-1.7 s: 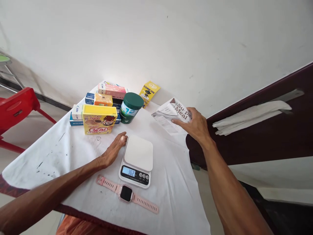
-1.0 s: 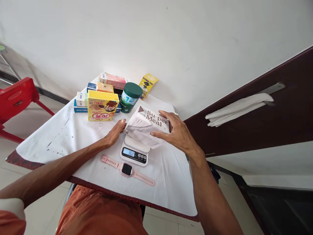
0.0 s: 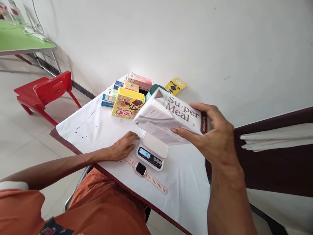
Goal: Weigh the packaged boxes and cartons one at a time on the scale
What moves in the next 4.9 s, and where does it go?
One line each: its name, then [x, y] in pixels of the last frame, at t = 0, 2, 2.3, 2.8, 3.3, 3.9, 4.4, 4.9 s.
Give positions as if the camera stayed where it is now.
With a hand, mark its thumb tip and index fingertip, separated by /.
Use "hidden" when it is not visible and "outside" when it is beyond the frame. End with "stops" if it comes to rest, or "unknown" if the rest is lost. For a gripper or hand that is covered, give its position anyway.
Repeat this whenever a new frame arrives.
white Super Meal box: [169, 119] [118, 111] stops
yellow COME ON carton: [175, 86] [194, 106] [177, 126] [173, 130] [171, 129] [168, 126] [172, 100] [130, 109]
left hand: [133, 145]/[141, 140] [136, 144]/[144, 136] [136, 144]/[143, 137] [136, 144]/[141, 137] [142, 146]/[143, 136] [188, 141]/[182, 109] [182, 120]/[184, 82] [134, 137]/[127, 92]
right hand: [169, 127]/[184, 108] [194, 106]/[211, 96] [180, 129]/[196, 113] [175, 135]/[193, 116] [205, 141]/[194, 137] [188, 144]/[181, 145] [181, 143]/[178, 146] [178, 144]/[176, 145]

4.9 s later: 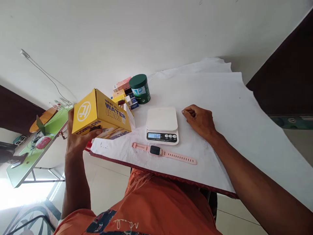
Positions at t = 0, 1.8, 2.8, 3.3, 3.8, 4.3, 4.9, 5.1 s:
yellow COME ON carton: [100, 116] [114, 128] [109, 127] stops
green lidded canister: [140, 89] [139, 91] [153, 106] [151, 107] [152, 103] [178, 76] [180, 65] [180, 65]
left hand: [102, 130]/[86, 112] [118, 137]/[113, 132] [123, 137]/[107, 126] [148, 133]/[146, 122] [145, 124]/[145, 118] [145, 125]/[146, 117] [149, 125]/[147, 116] [149, 126]/[147, 117]
right hand: [183, 112]/[183, 114] [132, 92]/[139, 75] [148, 111]/[151, 90] [156, 90]/[165, 69] [151, 105]/[164, 81] [176, 75]/[194, 56] [177, 65]/[194, 47] [178, 63]/[196, 45]

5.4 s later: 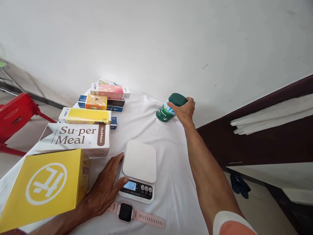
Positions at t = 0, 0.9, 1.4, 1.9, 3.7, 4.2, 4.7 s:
yellow COME ON carton: [48, 186] [48, 186] [48, 186] [48, 186] [48, 186] [32, 197] [168, 223]
green lidded canister: [171, 108] [175, 114] stops
left hand: [124, 177]/[123, 154] [134, 201]/[134, 169] outside outside [156, 170]/[152, 143] unknown
right hand: [166, 104]/[185, 97] [217, 228]/[215, 223] outside outside outside/[27, 167] [34, 218]/[14, 162] [156, 228]/[188, 158]

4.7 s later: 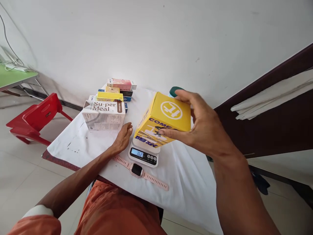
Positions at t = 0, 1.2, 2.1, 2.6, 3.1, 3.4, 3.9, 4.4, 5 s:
white Super Meal box: [104, 114] [104, 114] [104, 114] [104, 114] [104, 114] [104, 114] [103, 116] [106, 107] [156, 130]
yellow COME ON carton: [163, 120] [154, 126] [158, 123] [161, 84] [161, 89] [160, 92] stops
left hand: [132, 128]/[132, 123] [134, 129]/[135, 126] [133, 129]/[133, 126] [134, 130]/[134, 128] [136, 130]/[136, 127] [135, 131]/[135, 128] [134, 132]/[136, 131] [135, 133]/[135, 134] [130, 134]/[133, 127]
right hand: [158, 131]/[171, 92] [171, 137]/[172, 138] [156, 129]/[161, 101] [157, 85]/[168, 71] unknown

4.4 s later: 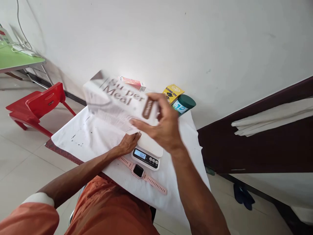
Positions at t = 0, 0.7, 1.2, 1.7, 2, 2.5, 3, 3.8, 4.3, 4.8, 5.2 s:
white Super Meal box: [122, 104] [165, 134] [165, 134] [167, 134] [210, 135] [205, 116] [191, 116] [197, 113] stops
yellow chocolate snack box: [122, 94] [122, 94] [122, 94] [122, 94] [122, 94] [122, 94] [122, 94] [116, 106] [162, 128] [163, 132] [163, 132]
left hand: [140, 134]/[140, 135] [135, 134]/[138, 128] [135, 135]/[139, 128] [135, 134]/[137, 127] [136, 134]/[137, 128] [138, 134]/[137, 127] [138, 134]/[138, 128] [137, 136]/[139, 130] [135, 134]/[138, 128] stops
right hand: [124, 123]/[136, 102] [172, 142]/[182, 128] [197, 138]/[203, 117] [173, 137]/[182, 125] [215, 137]/[230, 134] [208, 112]/[223, 112] [195, 111]/[208, 112] [118, 106]/[119, 97] [163, 126]/[169, 117] [175, 126]/[177, 111] [179, 134]/[186, 114]

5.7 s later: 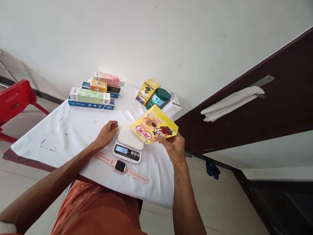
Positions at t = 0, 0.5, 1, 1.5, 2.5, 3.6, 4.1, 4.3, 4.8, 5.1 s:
yellow chocolate snack box: [154, 126] [167, 115] [155, 105] [152, 104] stops
light green toothpaste box: [90, 96] [90, 96] [90, 96] [90, 96] [130, 105] [133, 133] [146, 127] [158, 124] [155, 121] [157, 122]
left hand: [118, 129]/[118, 123] [119, 129]/[118, 124] [118, 130]/[119, 125] [114, 134]/[119, 128] [115, 125]/[121, 123] [115, 123]/[121, 123] [117, 122]/[121, 122] [118, 123]/[121, 122] [118, 123]/[121, 122] [101, 100]/[101, 93]
right hand: [156, 135]/[161, 128] [167, 120]/[172, 120] [157, 110]/[160, 108] [125, 105]/[127, 100] [135, 118]/[141, 111] [144, 137]/[150, 129] [149, 135]/[155, 128] [159, 131]/[164, 125] [153, 124]/[157, 119] [147, 128]/[149, 126]

